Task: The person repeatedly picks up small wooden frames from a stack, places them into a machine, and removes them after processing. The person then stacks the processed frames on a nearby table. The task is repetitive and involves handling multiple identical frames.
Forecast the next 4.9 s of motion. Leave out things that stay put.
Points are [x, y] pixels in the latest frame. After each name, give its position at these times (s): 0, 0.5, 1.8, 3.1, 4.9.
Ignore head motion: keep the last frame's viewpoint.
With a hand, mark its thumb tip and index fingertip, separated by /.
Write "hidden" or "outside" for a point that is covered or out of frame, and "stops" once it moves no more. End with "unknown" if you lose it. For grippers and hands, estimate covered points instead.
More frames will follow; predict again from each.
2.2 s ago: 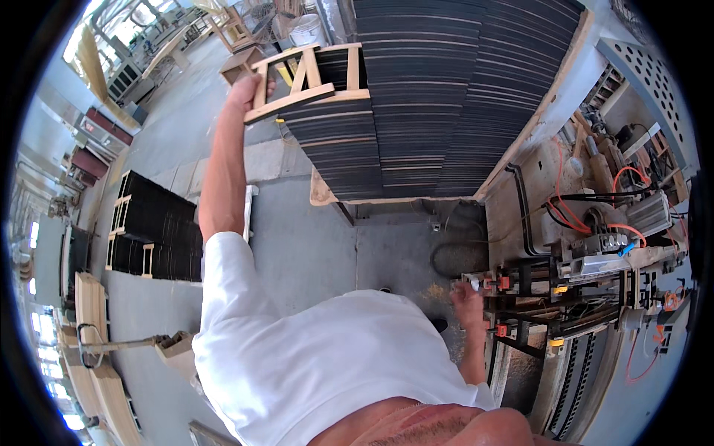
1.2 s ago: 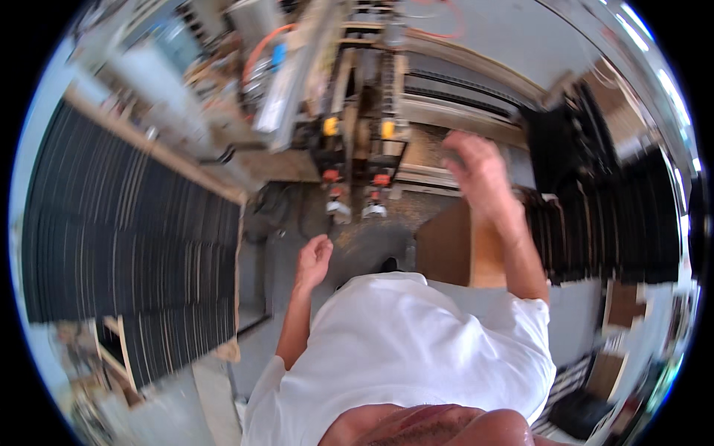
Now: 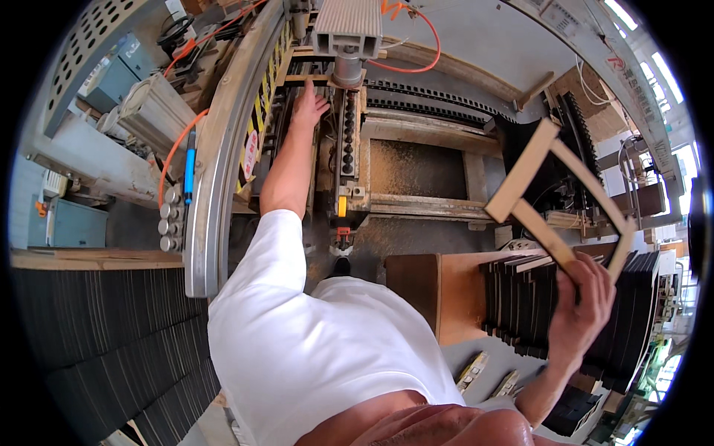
small wooden frame with black edges: [318, 68] [322, 94] [304, 247] [298, 264] [120, 407]
small wooden frame with black edges: [563, 201] [429, 139] [317, 102] [311, 63] [324, 64]
left hand: [310, 79]/[314, 91] [316, 105]/[319, 111] [294, 270]/[297, 258] [287, 275]/[293, 272] [122, 435]/[128, 431]
right hand: [570, 275]/[578, 264] [448, 179]/[451, 172] [325, 121]/[318, 113] [317, 75]/[314, 74] [306, 288]/[302, 283]

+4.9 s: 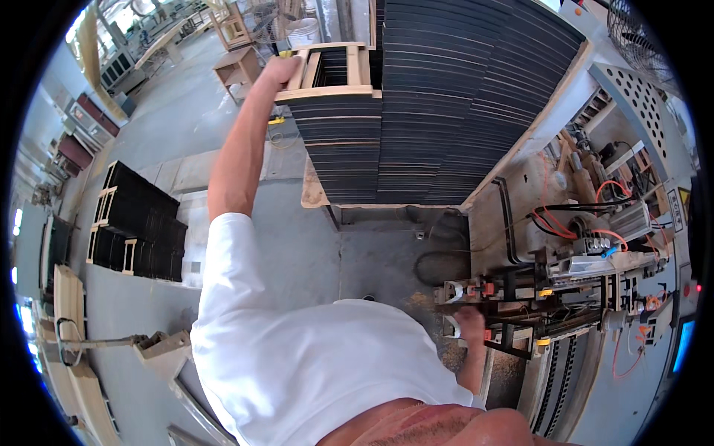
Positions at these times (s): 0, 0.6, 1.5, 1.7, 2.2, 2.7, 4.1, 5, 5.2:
small wooden frame with black edges: [326, 70] [341, 76] stops
small wooden frame with black edges: [611, 294] [611, 294] [611, 294] [611, 294] [605, 296] [586, 315] [524, 317] [489, 306] [487, 305]
small wooden frame with black edges: hidden hidden hidden hidden [552, 444] [589, 346] [601, 297] [603, 293] [603, 289]
left hand: [294, 57]/[294, 68] [423, 165]/[432, 160] [553, 330]/[552, 328] [583, 307]/[577, 306] [600, 289]/[592, 292] [570, 314]/[570, 314] [493, 305]/[495, 303] [466, 291]/[464, 294] [465, 293]/[462, 295]
right hand: [463, 314]/[467, 309] [537, 374]/[548, 370] unknown

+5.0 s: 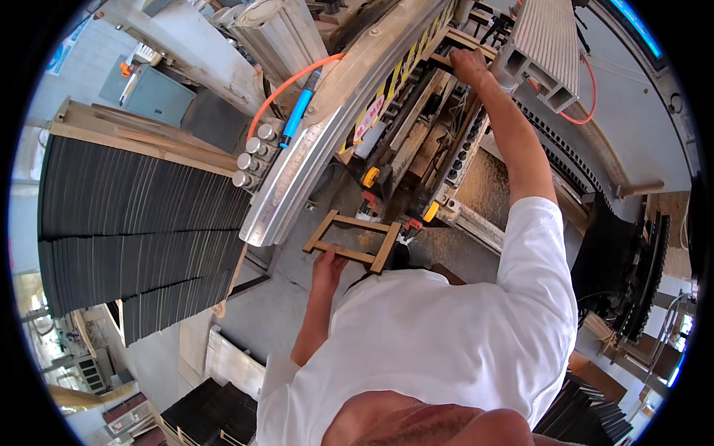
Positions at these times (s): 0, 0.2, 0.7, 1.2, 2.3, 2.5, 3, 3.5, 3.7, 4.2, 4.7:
small wooden frame with black edges: [353, 240] [352, 239] [332, 249] [249, 295] [107, 320] stops
small wooden frame with black edges: [466, 54] [459, 53] [462, 54] [461, 51] [469, 67] [469, 67] [469, 67] [469, 67] [469, 67] [469, 67] [462, 71]
small wooden frame with black edges: hidden hidden hidden hidden hidden hidden hidden outside outside hidden [584, 268]
left hand: [330, 249]/[337, 246] [334, 248]/[340, 245] [330, 252]/[330, 251] [245, 304]/[241, 295] [107, 305]/[102, 298] [130, 313]/[111, 298] [121, 304]/[100, 294] [359, 262]/[363, 245] [425, 207]/[428, 200] [450, 79]/[449, 89] [449, 75]/[444, 78]
right hand: [460, 63]/[457, 62] [461, 62]/[457, 61] [461, 66]/[459, 58] [459, 60]/[458, 57] [340, 248]/[342, 244] [350, 257]/[351, 251] [388, 279]/[392, 269] [555, 430]/[566, 437] unknown

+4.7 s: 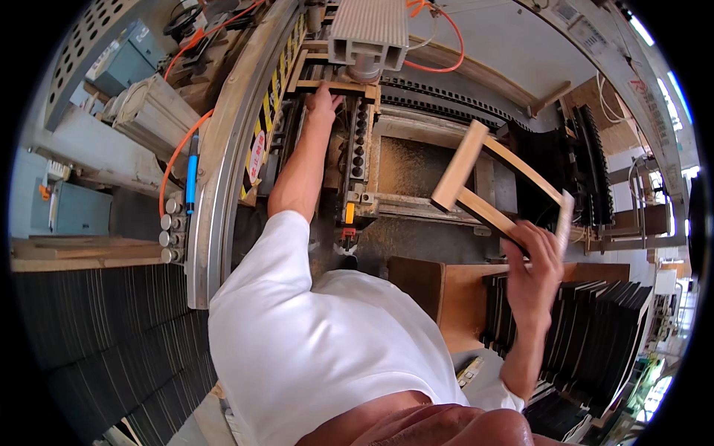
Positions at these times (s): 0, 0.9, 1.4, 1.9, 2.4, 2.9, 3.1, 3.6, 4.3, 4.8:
small wooden frame with black edges: [335, 76] [328, 161] [309, 261] [284, 287] [299, 276] [302, 277] [300, 279] [261, 328] outside [122, 436]
small wooden frame with black edges: [504, 190] [339, 121] [327, 99] [331, 61] [334, 60] [329, 55] [322, 56] [329, 54] [337, 69] [337, 69]
left hand: [327, 84]/[324, 89] [319, 174]/[320, 167] [301, 283]/[301, 269] [278, 304]/[280, 295] [293, 287]/[295, 284] [304, 283]/[302, 284] [300, 285]/[299, 285] [267, 340]/[263, 336] outside [107, 438]/[105, 438]
right hand: [511, 243]/[516, 232] [347, 145]/[345, 135] [332, 120]/[330, 111] [338, 80]/[332, 73] [333, 75]/[330, 72] [333, 67]/[330, 65] [331, 67]/[330, 65] [329, 66]/[323, 59] [277, 266]/[274, 265] [312, 296]/[309, 289]

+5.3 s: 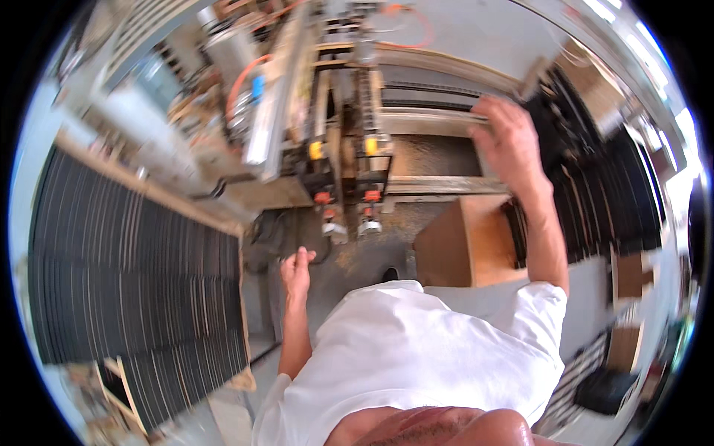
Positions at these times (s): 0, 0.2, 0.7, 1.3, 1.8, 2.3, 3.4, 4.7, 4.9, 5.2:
small wooden frame with black edges: [340, 55] [340, 55] [340, 55] [339, 58] [345, 83] [345, 98] [313, 216] [316, 234] [308, 244] [299, 248]
small wooden frame with black edges: hidden hidden [644, 158] [525, 117] [412, 90] [348, 95] [338, 63] [333, 60] [332, 58] [331, 54]
left hand: [301, 252]/[307, 254] [334, 232]/[330, 223] [347, 123]/[345, 120] [328, 67]/[333, 77] [340, 101]/[343, 103] [342, 118]/[344, 115] [305, 243]/[305, 238] [314, 246]/[314, 245] [306, 253]/[307, 253] [299, 260]/[297, 260]
right hand: [482, 129]/[484, 112] [619, 140]/[630, 133] [649, 185]/[652, 180] [533, 137]/[534, 126] [416, 101]/[416, 96] [358, 112]/[359, 105] [337, 78]/[334, 73] [332, 66]/[329, 64] stops

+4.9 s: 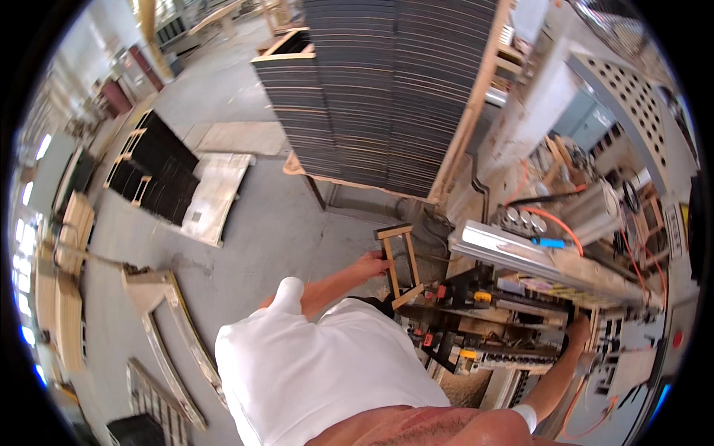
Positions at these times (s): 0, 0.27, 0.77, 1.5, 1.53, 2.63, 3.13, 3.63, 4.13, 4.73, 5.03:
small wooden frame with black edges: [399, 265] [401, 257] [333, 168] [328, 44] [326, 43] [307, 39] [318, 39] [294, 38] [294, 38] [294, 38] hidden
left hand: [393, 261]/[393, 262] [388, 253]/[390, 251] [297, 154]/[307, 146] [301, 31]/[300, 40] [304, 31]/[302, 40] [308, 37]/[304, 24] [296, 23]/[302, 40] [236, 62]/[265, 51] [389, 298]/[394, 300] [539, 332]/[535, 330] [570, 326]/[559, 328]
right hand: [574, 326]/[577, 325] [574, 328]/[579, 326] [583, 312]/[589, 314] [397, 261]/[400, 259] [394, 262]/[397, 260] [422, 349]/[427, 348] [397, 319]/[403, 319] [407, 335]/[418, 336] unknown

